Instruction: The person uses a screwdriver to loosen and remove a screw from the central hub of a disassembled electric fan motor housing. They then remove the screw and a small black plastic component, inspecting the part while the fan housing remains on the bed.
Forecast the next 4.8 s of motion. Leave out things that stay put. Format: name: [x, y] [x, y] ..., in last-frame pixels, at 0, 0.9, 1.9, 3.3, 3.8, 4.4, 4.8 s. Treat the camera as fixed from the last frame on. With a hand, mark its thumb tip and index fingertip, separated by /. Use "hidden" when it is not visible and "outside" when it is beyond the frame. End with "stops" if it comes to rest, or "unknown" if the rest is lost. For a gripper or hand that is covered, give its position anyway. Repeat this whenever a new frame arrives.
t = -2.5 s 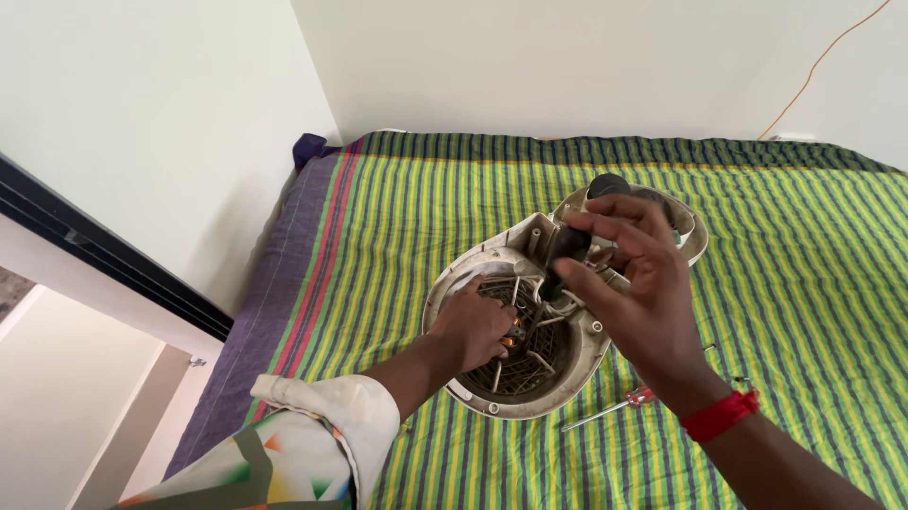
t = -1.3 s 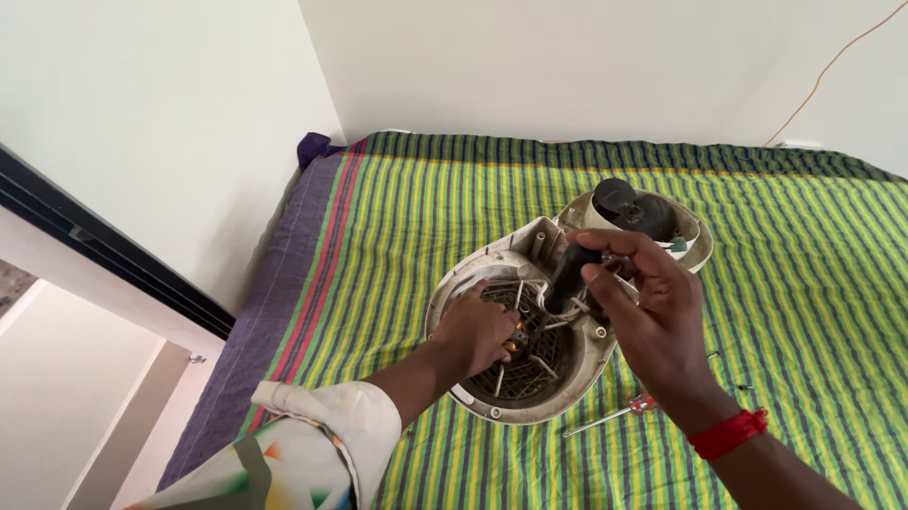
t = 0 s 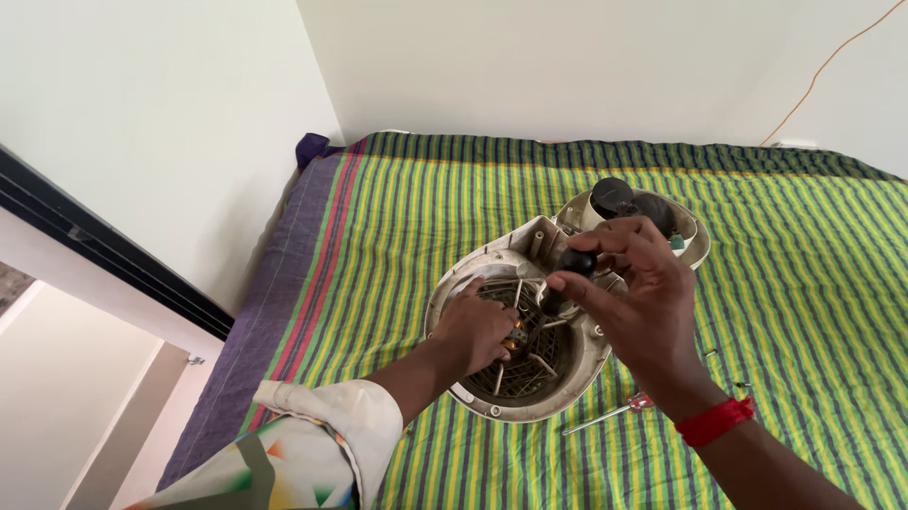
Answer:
black-handled screwdriver: [559, 292] [561, 283] [563, 280] [563, 283] [569, 279] [572, 283] [565, 275]
right hand: [556, 278]/[565, 243] [581, 273]/[585, 234] [565, 268]/[578, 235] [567, 274]/[581, 245] [578, 270]/[589, 237] [578, 267]/[597, 239] [579, 265]/[587, 227]

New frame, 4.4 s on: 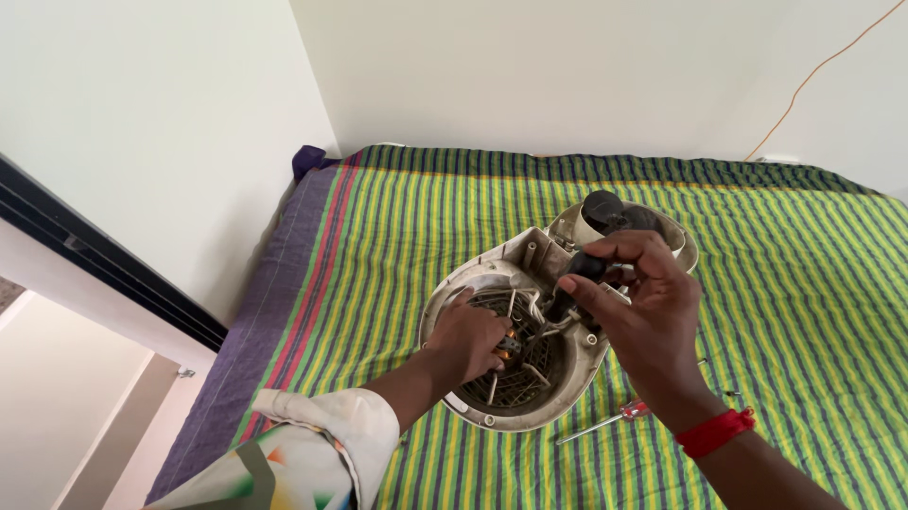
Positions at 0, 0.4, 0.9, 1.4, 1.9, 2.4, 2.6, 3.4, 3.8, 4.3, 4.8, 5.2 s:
black-handled screwdriver: [565, 296] [558, 288] [558, 285] [557, 288] [557, 284] [556, 281] [556, 281] [551, 276] [576, 265] [641, 266] [664, 267] [662, 276]
left hand: [498, 369]/[506, 326] [498, 369]/[505, 329] [499, 368]/[505, 326] [499, 370]/[507, 328] [501, 366]/[510, 324] [502, 365]/[509, 326] [502, 365]/[509, 326] [502, 367]/[509, 325] [507, 364]/[518, 318] [515, 364]/[518, 361] [524, 357]/[521, 356] [516, 363]/[519, 360]
right hand: [570, 280]/[589, 252] [571, 278]/[579, 241] [571, 275]/[575, 240] [577, 269]/[572, 240] [567, 268]/[566, 236] [567, 265]/[568, 229] [561, 267]/[571, 234] [561, 262]/[564, 221] [590, 244]/[596, 201] [662, 237]/[686, 191] [692, 235]/[719, 191] [688, 244]/[713, 203]

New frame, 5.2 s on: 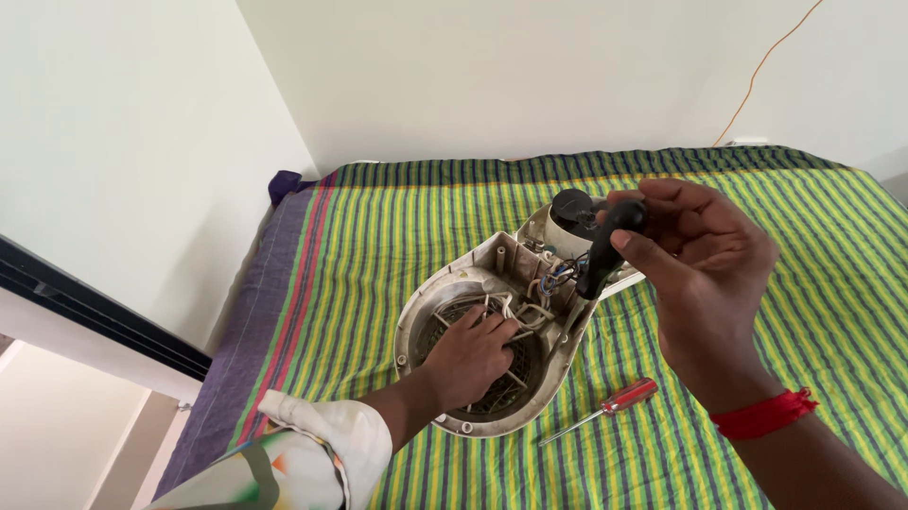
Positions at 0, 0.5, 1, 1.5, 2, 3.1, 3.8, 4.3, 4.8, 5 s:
black-handled screwdriver: [600, 266] [600, 271] [593, 272] [590, 275] [591, 275] [588, 278] [568, 275] [542, 257] [444, 257] [427, 266]
left hand: [488, 368]/[492, 365] [494, 365]/[494, 361] [491, 364]/[489, 363] [486, 366]/[489, 363] [491, 364]/[485, 361] [411, 334]/[408, 330] [365, 458]/[360, 452] [361, 459]/[353, 451] [397, 334]/[390, 318] [422, 315]/[420, 287]
right hand: [621, 232]/[640, 189] [622, 234]/[640, 192] [612, 237]/[631, 194] [610, 237]/[630, 195] [611, 241]/[630, 193] [607, 241]/[619, 200] [583, 233]/[587, 197] [557, 211]/[563, 176] [452, 223]/[461, 187] [437, 245]/[439, 213]

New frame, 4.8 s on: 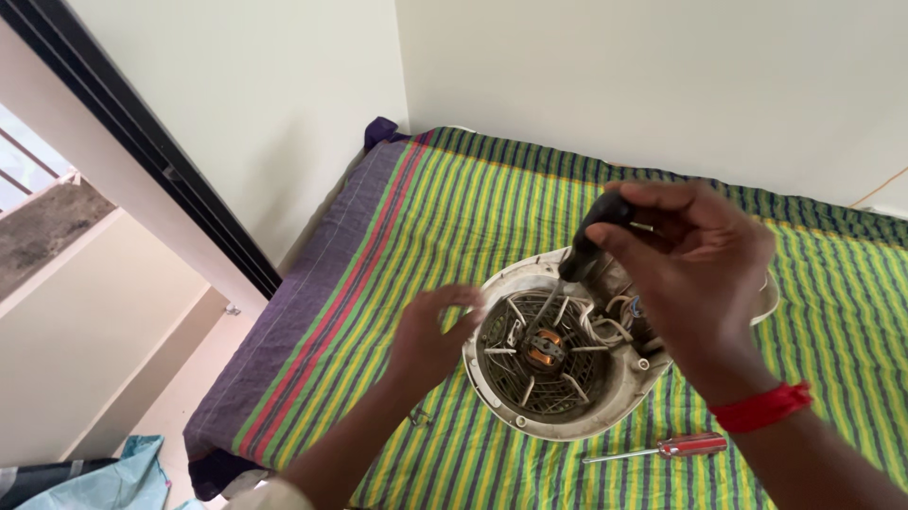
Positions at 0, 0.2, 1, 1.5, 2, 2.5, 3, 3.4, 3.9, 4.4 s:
black-handled screwdriver: [582, 256] [553, 260] [538, 275] [536, 272] [531, 276] [534, 271] [538, 271] [530, 275] stops
left hand: [482, 315]/[478, 297] [515, 304]/[519, 275] [523, 306]/[526, 286] [523, 301]/[527, 283] [517, 307]/[520, 289] [535, 294]/[545, 263] [543, 298]/[540, 263] [542, 310]/[520, 264] [546, 310]/[524, 277] [548, 304]/[529, 270]
right hand: [602, 224]/[625, 189] [570, 241]/[584, 210] [545, 263]/[556, 235] [543, 260]/[552, 232] [536, 264]/[549, 247] [540, 254]/[550, 245] [548, 262]/[549, 243] [543, 267]/[537, 246] [533, 263]/[541, 255] [536, 262]/[530, 241]

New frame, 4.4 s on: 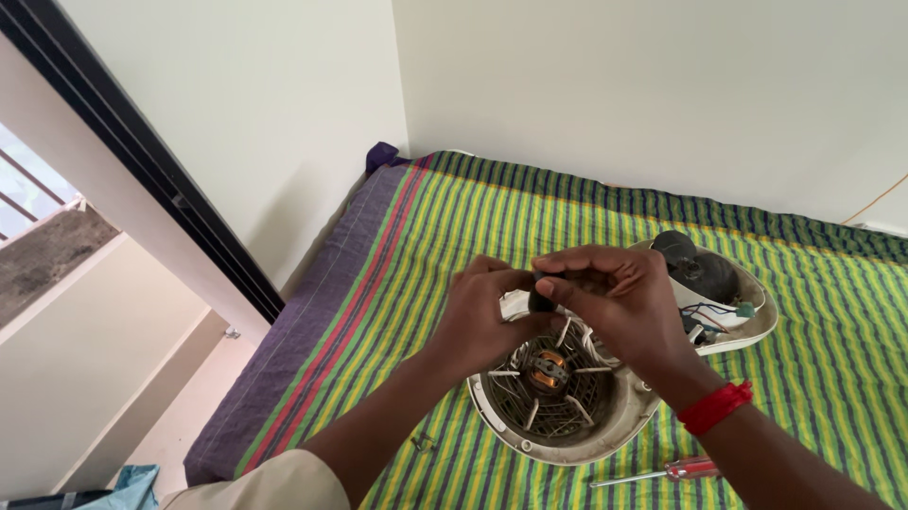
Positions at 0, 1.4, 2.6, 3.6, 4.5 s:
left hand: [559, 327]/[538, 294] [569, 314]/[542, 284] [551, 316]/[552, 243] [557, 313]/[546, 226] [546, 325]/[528, 242]
right hand: [547, 286]/[541, 266] [540, 263]/[548, 255] [551, 281]/[542, 263] [543, 275]/[552, 262] [538, 288]/[530, 268]

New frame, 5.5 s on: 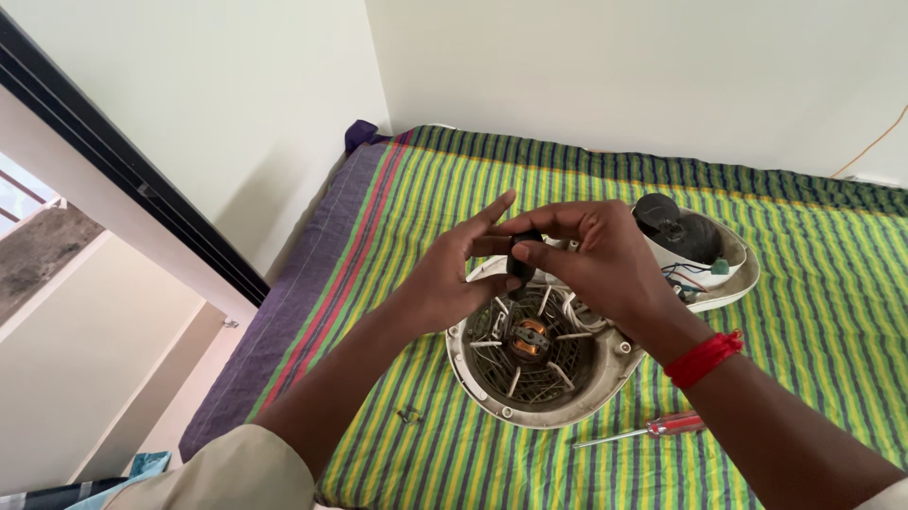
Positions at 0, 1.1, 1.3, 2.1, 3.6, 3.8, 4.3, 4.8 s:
black-handled screwdriver: [521, 265] [500, 277] [499, 268] [505, 254] [497, 262] [503, 262] [499, 268] [497, 267]
left hand: [518, 289]/[512, 190] [497, 307]/[474, 217] [497, 300]/[481, 206] [521, 285]/[493, 202] [524, 294]/[487, 183] [510, 293]/[474, 181] [499, 287]/[481, 183] [516, 297]/[472, 191]
right hand: [521, 253]/[508, 232] [485, 280]/[484, 251] [485, 269]/[475, 240] [492, 249]/[508, 222] [485, 259]/[495, 238] [491, 248]/[495, 223] [497, 260]/[485, 229] [478, 259]/[496, 234]

